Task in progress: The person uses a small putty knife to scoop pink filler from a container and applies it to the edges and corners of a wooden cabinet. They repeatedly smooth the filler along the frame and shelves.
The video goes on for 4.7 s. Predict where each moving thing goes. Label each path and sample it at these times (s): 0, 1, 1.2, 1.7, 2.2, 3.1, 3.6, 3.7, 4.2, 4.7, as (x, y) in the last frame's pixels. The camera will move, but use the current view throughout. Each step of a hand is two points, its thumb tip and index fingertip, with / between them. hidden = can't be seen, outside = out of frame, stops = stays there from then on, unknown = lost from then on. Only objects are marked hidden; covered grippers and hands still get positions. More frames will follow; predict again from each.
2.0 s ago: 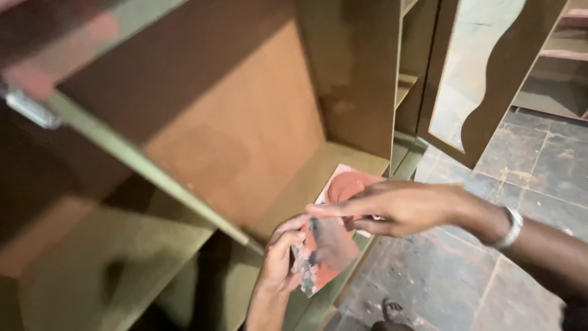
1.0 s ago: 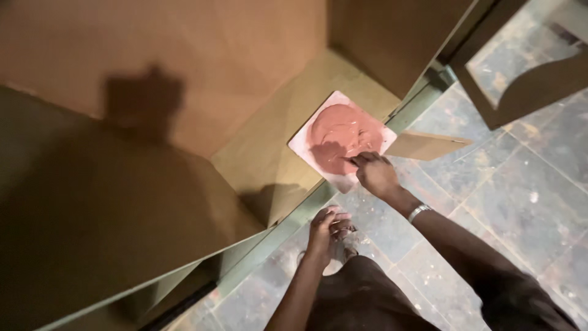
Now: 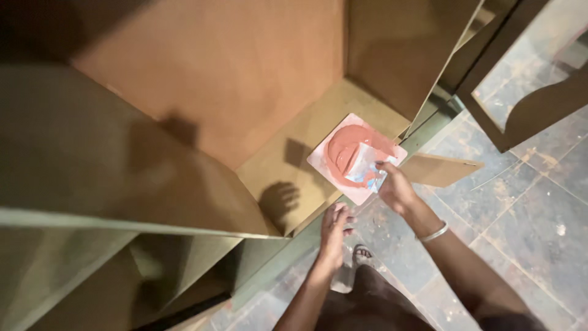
small flat metal putty knife: (367, 166) (288, 206) (268, 169) (266, 164) (276, 178) (240, 240) (248, 310) (243, 318) (253, 313) (280, 290)
left hand: (344, 210)/(347, 206) (266, 202)/(274, 193) (236, 174)/(252, 153) (237, 166)/(253, 144) (247, 177)/(260, 156) (215, 229)/(235, 206) (219, 289)/(235, 277) (214, 300)/(232, 290) (223, 286)/(245, 269) (251, 258)/(271, 248)
right hand: (378, 167)/(371, 166) (341, 264)/(317, 243) (363, 5)/outside unknown

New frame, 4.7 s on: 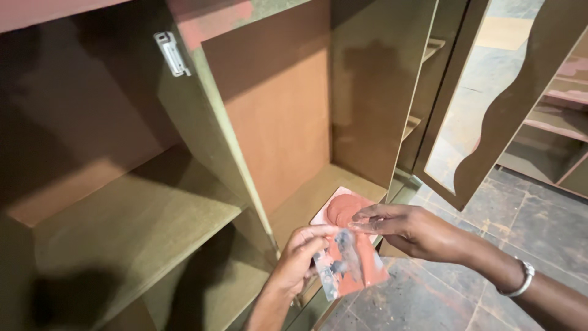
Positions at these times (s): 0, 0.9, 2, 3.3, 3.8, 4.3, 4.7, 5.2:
small flat metal putty knife: (349, 263) (320, 196) (271, 286) (277, 242) (255, 262) (239, 282) (209, 288) (241, 279)
left hand: (323, 239)/(336, 232) (297, 191)/(306, 177) (249, 271)/(268, 253) (251, 241)/(264, 221) (232, 259)/(245, 241) (216, 274)/(231, 255) (189, 275)/(204, 253) (209, 263)/(222, 240)
right hand: (384, 239)/(355, 229) outside (309, 225)/(250, 219) (321, 91)/(313, 64) (172, 69)/(181, 36) unknown

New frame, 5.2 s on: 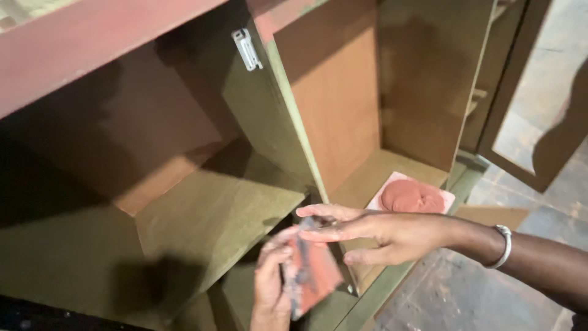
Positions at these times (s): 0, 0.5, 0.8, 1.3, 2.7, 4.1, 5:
small flat metal putty knife: (312, 270) (335, 235) (359, 228) (402, 175) (467, 107) (473, 135) (364, 186)
left hand: (281, 254)/(291, 232) (307, 227)/(312, 208) (331, 219)/(334, 202) (376, 169)/(381, 153) (451, 102)/(451, 93) (449, 133)/(451, 123) (340, 193)/(340, 176)
right hand: (355, 259)/(307, 240) (285, 69)/(250, 11) (322, 37)/outside outside unknown

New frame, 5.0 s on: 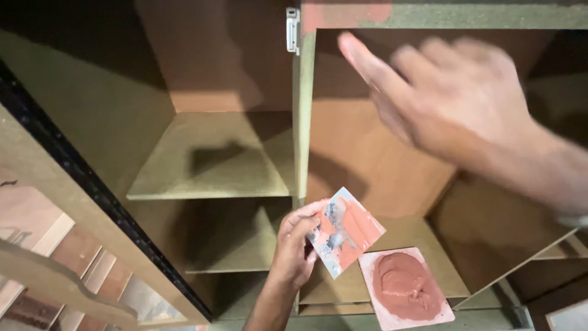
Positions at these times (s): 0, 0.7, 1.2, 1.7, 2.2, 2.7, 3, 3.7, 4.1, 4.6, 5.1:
small flat metal putty knife: (344, 231) (328, 239) (325, 247) (299, 237) (302, 240) (290, 226) (302, 232) (286, 224) (305, 231) (286, 222) (318, 240)
left hand: (316, 219)/(330, 204) (305, 222)/(323, 209) (289, 215)/(307, 198) (271, 220)/(291, 203) (278, 221)/(296, 206) (266, 211)/(282, 191) (278, 217)/(292, 203) (261, 209)/(272, 193) (280, 214)/(295, 199) (269, 210)/(282, 193) (296, 217)/(311, 205)
right hand: (392, 94)/(356, 47) (408, 68)/(364, 26) (370, 254)/(323, 215) (318, 81)/(284, 17) (351, 181)/(320, 142) (349, 90)/(295, 54) (333, 30)/outside (337, 127)/(290, 96) (337, 72)/(292, 33) (344, 202)/(301, 166) (376, 85)/(381, 16)

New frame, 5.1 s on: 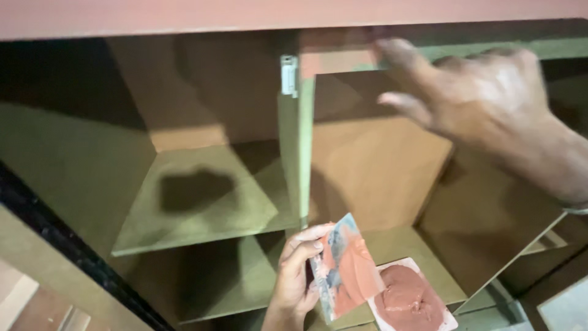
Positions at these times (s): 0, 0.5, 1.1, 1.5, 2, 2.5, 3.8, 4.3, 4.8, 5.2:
small flat metal putty knife: (345, 268) (337, 269) (401, 279) (477, 291) (506, 321) (517, 318) (502, 275) (554, 154) outside (564, 68)
left hand: (317, 245)/(330, 230) (308, 247)/(328, 231) (374, 262)/(387, 250) (448, 269)/(461, 265) (475, 296)/(487, 288) (480, 287)/(494, 283) (473, 249)/(484, 245) (531, 163)/(514, 147) (461, 150)/(463, 166) (429, 157)/(432, 174)
right hand: (397, 105)/(400, 37) (372, 121)/(365, 58) (467, 264)/(432, 236) (524, 308)/(481, 280) (548, 326)/(506, 281) (536, 319)/(509, 266) (529, 282)/(508, 245) (556, 177)/(538, 164) outside (561, 65)/(563, 58)

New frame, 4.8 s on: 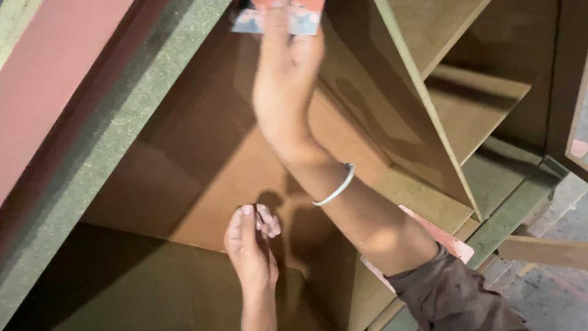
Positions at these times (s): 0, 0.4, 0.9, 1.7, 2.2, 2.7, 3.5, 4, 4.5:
small flat metal putty knife: (277, 13) (237, 66) (241, 66) (234, 88) (196, 130) (240, 71) (248, 85) (142, 183) (397, 224)
left hand: (245, 208)/(260, 220) (235, 228)/(250, 239) (236, 240)/(248, 252) (239, 243)/(255, 249) (240, 244)/(256, 247) (229, 272)/(246, 272) (231, 275)/(248, 276) (225, 309)/(241, 307) (361, 302)/(360, 304)
right hand: (275, 7)/(264, 6) (227, 73)/(225, 60) (257, 78)/(256, 45) (251, 94)/(254, 63) (202, 123)/(199, 122) (236, 94)/(240, 62) (231, 109)/(232, 85) (165, 190)/(150, 167) (400, 226)/(387, 216)

